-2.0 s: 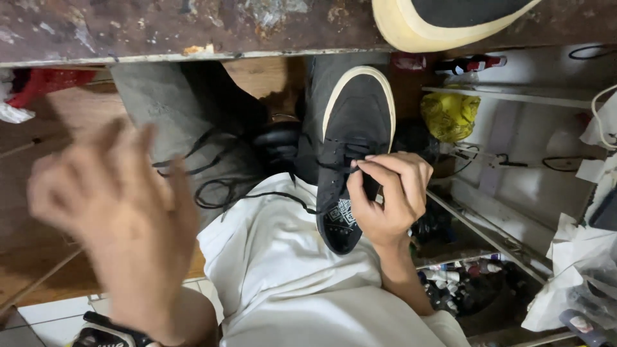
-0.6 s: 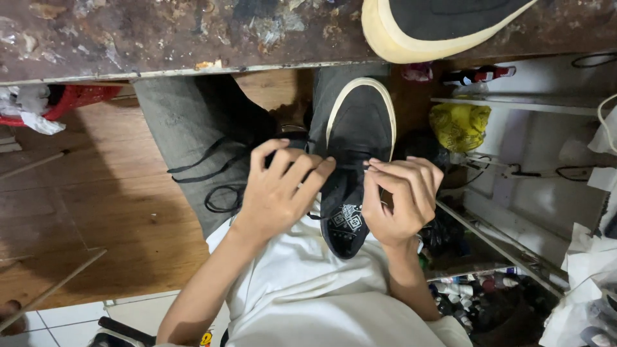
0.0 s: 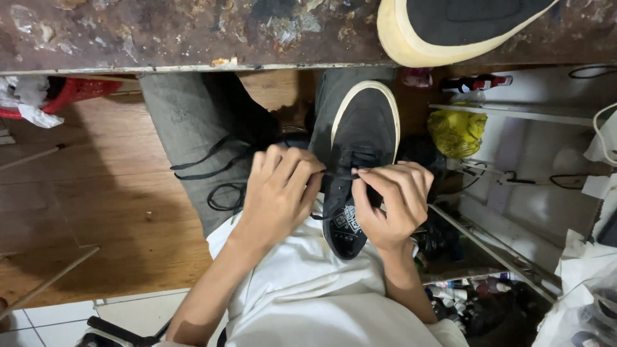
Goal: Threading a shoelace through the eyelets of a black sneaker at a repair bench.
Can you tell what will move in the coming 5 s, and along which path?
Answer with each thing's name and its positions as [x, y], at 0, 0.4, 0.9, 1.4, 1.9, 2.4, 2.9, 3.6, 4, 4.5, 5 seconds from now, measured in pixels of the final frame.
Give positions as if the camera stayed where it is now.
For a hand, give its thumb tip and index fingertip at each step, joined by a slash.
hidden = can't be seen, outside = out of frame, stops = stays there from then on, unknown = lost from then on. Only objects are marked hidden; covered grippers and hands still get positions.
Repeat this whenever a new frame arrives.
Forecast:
black shoelace: [341, 174] [341, 171] [337, 161] [292, 159] [256, 172] [266, 179] [335, 157] [335, 157] [334, 155] [339, 154] [354, 165]
left hand: [320, 169]/[321, 171] [321, 168]/[326, 172] [279, 151]/[289, 142] [168, 158]/[171, 157] [86, 186]/[89, 181] [104, 209]/[101, 213] [287, 196]/[279, 185] [333, 161]/[328, 160] [334, 164]/[331, 159] [338, 161]/[331, 159] [357, 176]/[339, 176]
right hand: [363, 163]/[358, 172] [363, 161]/[358, 170] [382, 162]/[373, 171] [392, 158]/[399, 165] [382, 157]/[386, 162] [371, 155]/[375, 163] [342, 162]/[364, 168] [354, 175]/[355, 168] [354, 173]/[353, 166] [353, 172]/[353, 167] [368, 178]/[368, 182]

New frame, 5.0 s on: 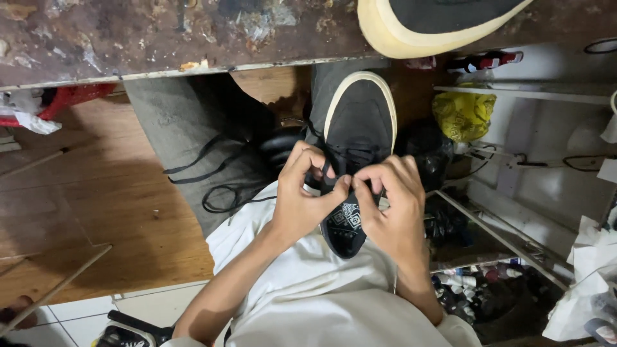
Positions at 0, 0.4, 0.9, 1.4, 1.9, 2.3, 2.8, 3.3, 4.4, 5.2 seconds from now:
black shoelace: [343, 164] [357, 170] [361, 172] [359, 168] [366, 166] [355, 162] [354, 160] [352, 163] [362, 170] [364, 171]
left hand: [348, 175]/[328, 176] [332, 173]/[301, 186] [342, 177]/[302, 184] [318, 169]/[315, 166] [343, 188]/[315, 175] [347, 193]/[308, 170] [341, 196]/[326, 166] [344, 194]/[330, 179] [355, 201]/[350, 209] [354, 206]/[357, 194]
right hand: [359, 177]/[358, 183] [461, 199]/[461, 200] [469, 203]/[463, 196] [473, 198]/[469, 195] [396, 180]/[400, 169] [383, 187]/[385, 187] [431, 211]/[434, 209] [437, 213]/[442, 200] [382, 176]/[380, 175] [383, 174]/[385, 176]

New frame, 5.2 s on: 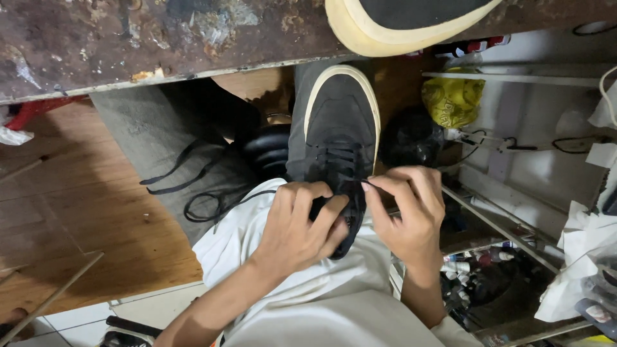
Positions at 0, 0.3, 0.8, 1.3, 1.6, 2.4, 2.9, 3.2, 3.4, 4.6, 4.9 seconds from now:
black shoelace: [347, 176] [362, 179] [365, 182] [371, 189] [368, 187] [360, 163] [355, 163] [351, 163] [343, 159] [367, 167] [367, 169]
black sneaker with cream sole: [340, 158] [341, 158] [345, 157] [348, 159] [348, 159] [348, 159] [356, 157] [364, 157] [363, 158] [354, 158] [351, 159]
left hand: [339, 214]/[342, 200] [350, 198]/[356, 173] [352, 182]/[351, 179] [365, 186]/[355, 196] [369, 185]/[357, 199] [334, 177]/[324, 194] [334, 173]/[321, 190] [352, 162]/[348, 180] [359, 153]/[360, 132] [362, 185]/[365, 179] [361, 183]/[364, 180]
right hand: [368, 178]/[369, 180] [376, 174]/[371, 184] [374, 179]/[376, 181] [362, 184]/[380, 190] [369, 182]/[371, 189] [399, 137]/[393, 140] [386, 147]/[382, 150] [376, 151]/[373, 154] [374, 164]/[368, 165] [366, 179]/[370, 178] [364, 180]/[368, 174]

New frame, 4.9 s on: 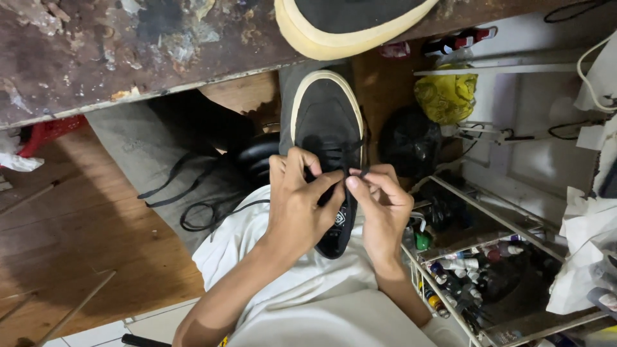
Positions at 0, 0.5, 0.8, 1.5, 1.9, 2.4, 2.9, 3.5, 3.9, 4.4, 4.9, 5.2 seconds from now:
black shoelace: [349, 168] [358, 177] [360, 179] [351, 170] [349, 168] [346, 168] [347, 174] [280, 194] [322, 174] [328, 176] stops
left hand: [343, 182]/[345, 179] [348, 193]/[354, 178] [356, 191]/[359, 189] [332, 186]/[336, 182] [338, 179]/[343, 173] [334, 184]/[334, 188] [318, 198]/[319, 205] [140, 243]/[133, 243] [207, 209]/[195, 195] [302, 183]/[301, 179] [310, 187]/[306, 187] [309, 211]/[304, 212]
right hand: [348, 180]/[351, 174] [349, 188]/[351, 183] [344, 200]/[352, 204] [350, 177]/[354, 180] [347, 176]/[353, 180] [344, 179]/[350, 174] [337, 180]/[347, 182] [339, 180]/[352, 188] [357, 181]/[358, 173] [367, 181]/[366, 171] [371, 174]/[368, 184] [331, 202]/[362, 186]

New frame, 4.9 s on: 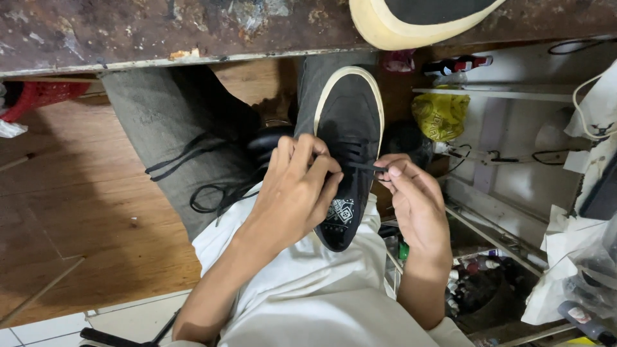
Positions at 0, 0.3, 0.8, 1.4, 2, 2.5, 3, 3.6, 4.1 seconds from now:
black shoelace: [355, 166] [356, 167] [337, 214] [338, 197] [317, 181] [293, 191] [282, 190] [309, 184] [303, 183]
left hand: [336, 175]/[333, 175] [334, 199]/[330, 198] [313, 259]/[309, 260] [317, 215]/[313, 213] [282, 200]/[283, 182] [278, 205]/[278, 197] [262, 196]/[261, 176] [302, 189]/[306, 185] [278, 191]/[287, 181]
right hand: [392, 170]/[388, 179] [351, 194]/[382, 181] [359, 189]/[376, 179] [363, 189]/[360, 171] [351, 176]/[359, 168] [327, 186]/[325, 181] [306, 182]/[304, 191] [315, 181]/[313, 192] [321, 175]/[319, 189]

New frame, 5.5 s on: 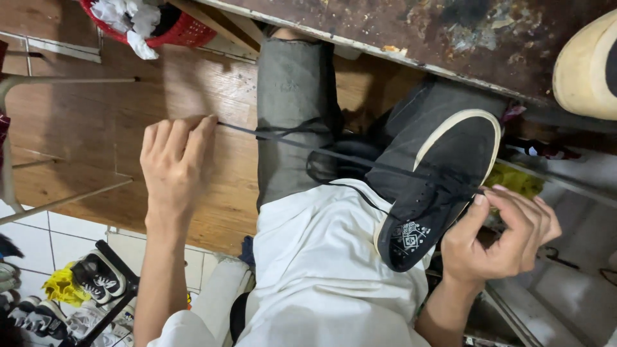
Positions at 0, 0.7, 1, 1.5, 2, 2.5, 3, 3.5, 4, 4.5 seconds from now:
black shoelace: [352, 159] [431, 163] [418, 172] [423, 174] [431, 182] [439, 197] [430, 208] [453, 199] [454, 194] [447, 198]
black sneaker with cream sole: [440, 187] [440, 187] [441, 187] [441, 185] [445, 184] [441, 184] [454, 185] [460, 185] stops
left hand: [211, 120]/[210, 118] [353, 191]/[349, 182] [415, 184]/[406, 178] [426, 184]/[417, 181] [439, 202]/[425, 189] [430, 196]/[414, 194] [433, 199]/[416, 195] [423, 188]/[425, 175] [425, 185]/[433, 173] [423, 182]/[419, 149]
right hand: [486, 195]/[489, 194] [473, 179]/[486, 179] [436, 205]/[440, 200] [432, 200]/[436, 194] [438, 201]/[438, 202] [512, 255]/[515, 256] [507, 269]/[505, 269] [489, 224]/[496, 215] [462, 212]/[467, 210] [461, 218]/[464, 215]

